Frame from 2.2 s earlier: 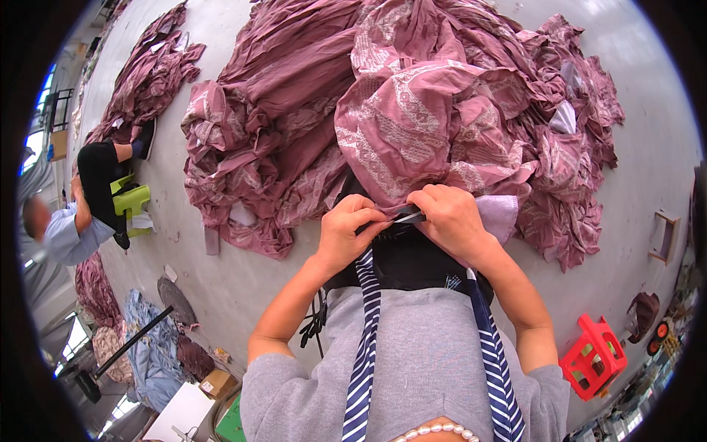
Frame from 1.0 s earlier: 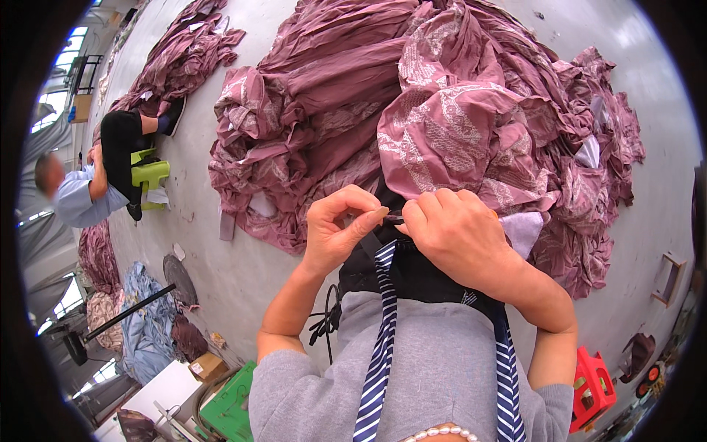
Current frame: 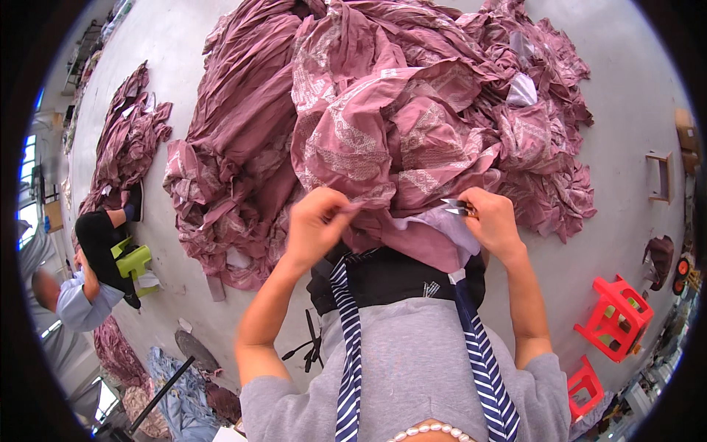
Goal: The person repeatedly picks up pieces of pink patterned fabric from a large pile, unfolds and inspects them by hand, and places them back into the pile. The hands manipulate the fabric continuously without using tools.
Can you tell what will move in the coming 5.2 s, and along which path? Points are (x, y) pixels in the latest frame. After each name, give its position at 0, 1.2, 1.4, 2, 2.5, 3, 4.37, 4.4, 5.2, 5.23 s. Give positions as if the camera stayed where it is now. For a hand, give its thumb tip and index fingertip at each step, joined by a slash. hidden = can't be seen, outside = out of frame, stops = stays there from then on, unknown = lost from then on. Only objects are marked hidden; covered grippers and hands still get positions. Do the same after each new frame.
small black thread snips: (461, 208) (383, 233) (426, 205) (391, 204) (445, 210) (460, 188) (452, 201) (452, 201) (438, 193) (438, 192)
pink patterned garment: (376, 149) (361, 147) (362, 144) (367, 135) (362, 141) (365, 125) (387, 128) (387, 127) (395, 125) (395, 125)
left hand: (348, 211)/(344, 208) (355, 222)/(352, 202) (348, 208)/(344, 202) (342, 195)/(339, 191) (298, 190)/(299, 177) (235, 167)/(227, 162) (409, 204)/(402, 202) (410, 203)/(402, 201) stops
right hand: (460, 212)/(462, 199) (377, 238)/(361, 191) (399, 203)/(402, 169) (387, 213)/(401, 189) (416, 216)/(433, 182) (443, 187)/(455, 159) (431, 198)/(437, 189) (431, 197)/(438, 190) (440, 198)/(446, 194) (440, 197)/(446, 194)

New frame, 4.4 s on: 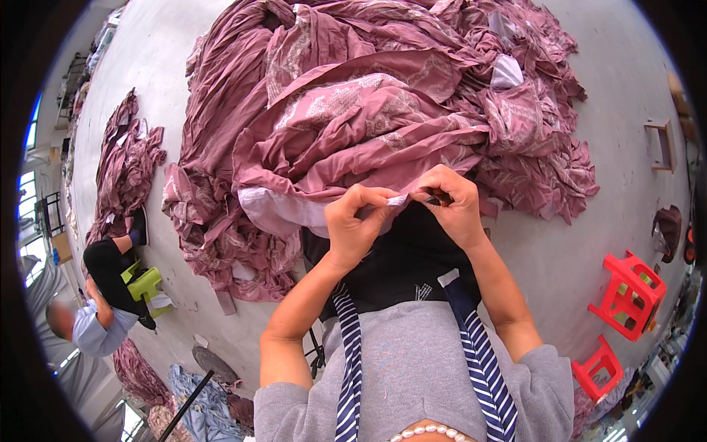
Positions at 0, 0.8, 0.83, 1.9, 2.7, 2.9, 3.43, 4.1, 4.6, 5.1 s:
small black thread snips: (435, 198) (421, 191) (421, 189) (458, 144) (355, 306) (403, 290) (407, 136) (462, 140) (459, 138) (447, 181)
pink patterned garment: (353, 133) (361, 129) (361, 129) (344, 129) (369, 133) (361, 142) (310, 136) (325, 124) (329, 173) (318, 176)
left hand: (392, 205)/(382, 204) (393, 201)/(382, 199) (393, 201)/(383, 200) (266, 182)/(277, 178) (383, 249)/(396, 202) (293, 289)/(289, 256) (269, 223)/(257, 196) (330, 146)/(327, 136) (370, 228)/(360, 216) (392, 173)/(381, 164)
right hand: (413, 196)/(418, 188) (423, 196)/(429, 191) (422, 195)/(429, 190) (431, 149)/(426, 155) (342, 285)/(334, 274) (361, 281)/(366, 249) (396, 134)/(400, 121) (455, 137)/(444, 132) (440, 134)/(432, 128) (429, 184)/(434, 171)

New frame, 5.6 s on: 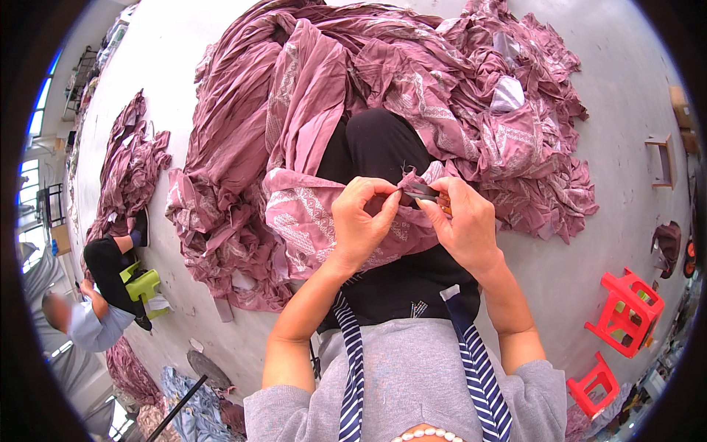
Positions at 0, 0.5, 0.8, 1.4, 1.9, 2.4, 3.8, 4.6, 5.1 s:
small black thread snips: (424, 194) (420, 194) (461, 163) (411, 177) (412, 163) (435, 150) (397, 181) (396, 170) (506, 158)
pink patterned garment: (315, 193) (314, 194) (313, 193) (298, 189) (293, 177) (297, 173) (292, 168) (291, 171) (308, 187)
left hand: (394, 193)/(391, 190) (399, 199)/(399, 195) (392, 195)/(392, 189) (383, 189)/(372, 170) (329, 195)/(335, 185) (359, 193)/(365, 180) (346, 177)/(363, 174) (357, 184)/(369, 179) (120, 225)/(109, 221)
right hand: (423, 203)/(438, 189) (417, 199)/(435, 189) (448, 167)/(451, 153) (383, 173)/(384, 172) (381, 172)/(389, 178) (403, 157)/(404, 162) (390, 191)/(405, 168) (395, 177)/(409, 160) (506, 142)/(501, 135)

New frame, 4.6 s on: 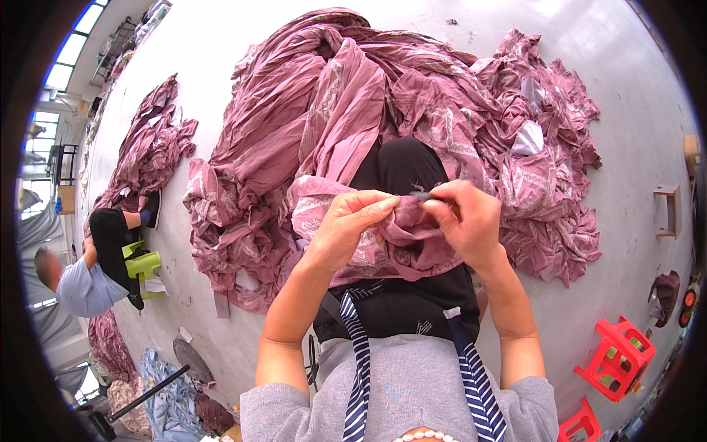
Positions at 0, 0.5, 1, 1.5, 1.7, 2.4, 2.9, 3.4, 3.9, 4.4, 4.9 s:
small black thread snips: (426, 197) (522, 199) (484, 218) (485, 206) (481, 206) (465, 230) (445, 231) (430, 207) (433, 193) (416, 203) (415, 207)
pink patterned garment: (331, 182) (337, 200) (344, 211) (339, 212) (340, 209) (339, 205) (332, 196) (325, 191) stops
left hand: (390, 204)/(401, 201) (147, 198)/(134, 192) (416, 241)/(417, 232) (312, 219)/(308, 215) (301, 202)/(297, 197) (423, 229)/(423, 220) (391, 216)/(394, 204) (368, 214)/(376, 207) (365, 208)/(373, 203) (357, 204)/(371, 195) (372, 207)/(383, 205)
right hand: (425, 203)/(440, 190) (523, 184)/(519, 177) (473, 225)/(475, 206) (470, 213)/(466, 197) (463, 215)/(459, 203) (444, 232)/(442, 224) (422, 231)/(425, 227) (400, 216)/(400, 197) (423, 199)/(430, 187) (410, 213)/(423, 199) (411, 210)/(423, 199)

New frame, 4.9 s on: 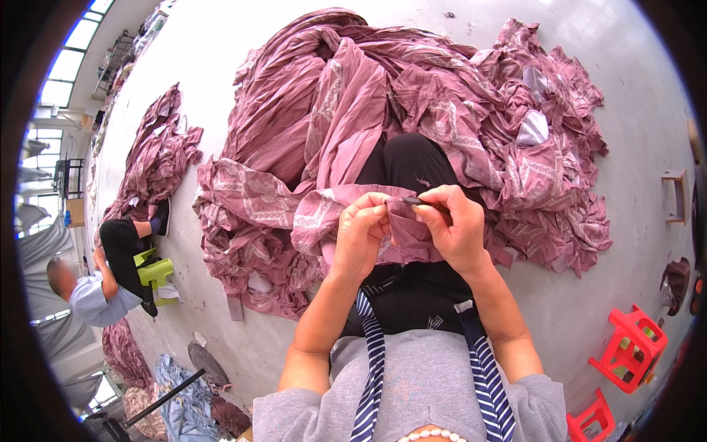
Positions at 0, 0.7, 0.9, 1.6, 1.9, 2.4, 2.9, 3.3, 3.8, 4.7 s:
small black thread snips: (420, 202) (459, 192) (463, 190) (442, 199) (434, 203) (438, 207) (430, 211) (484, 184) (462, 187) (595, 191)
pink patterned garment: (331, 188) (329, 191) (331, 190) (336, 185) (337, 184) (336, 186) (335, 187) (340, 174) (342, 179) (286, 148)
pink patterned garment: (531, 175) (531, 175) (531, 175) (531, 175) (531, 175) (531, 175) (531, 175) (531, 175) (531, 175) (520, 155)
left hand: (377, 204)/(388, 202) (374, 203)/(384, 199) (383, 198)/(395, 203) (384, 194)/(403, 192) (389, 204)/(405, 196) (400, 205)/(414, 198) (400, 205)/(415, 201) (356, 189)/(361, 190) (341, 212)/(319, 191) (300, 190)/(300, 168)
right hand: (417, 205)/(428, 194) (431, 187)/(435, 188) (433, 185)/(437, 187) (435, 209)/(448, 189) (425, 213)/(440, 195) (429, 218)/(445, 200) (424, 218)/(440, 201) (468, 185)/(483, 174) (454, 187)/(461, 183) (576, 181)/(582, 183)

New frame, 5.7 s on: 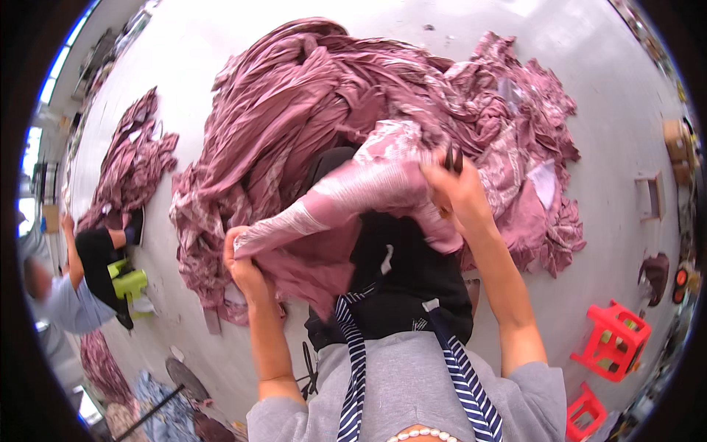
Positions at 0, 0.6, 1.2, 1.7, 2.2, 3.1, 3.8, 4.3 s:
small black thread snips: (453, 161) (451, 167) (451, 170) (425, 187) (399, 240) (392, 208) (438, 191) (434, 175)
pink patterned garment: (370, 199) (381, 208) (408, 210) (404, 207) (395, 196) (397, 188) (398, 210) (398, 204)
left hand: (247, 241)/(250, 227) (367, 282)/(370, 277) (397, 263)/(402, 253) (381, 189)/(383, 178) (366, 191)/(358, 186) (383, 207)/(373, 202) (361, 217)/(378, 210) (363, 188)/(373, 186)
right hand: (421, 182)/(425, 188) (413, 259)/(405, 248) (435, 170)/(433, 180) (399, 192)/(397, 189) (402, 232)/(394, 216) (390, 218)/(403, 200) (421, 196)/(421, 203) (416, 175)/(417, 179)

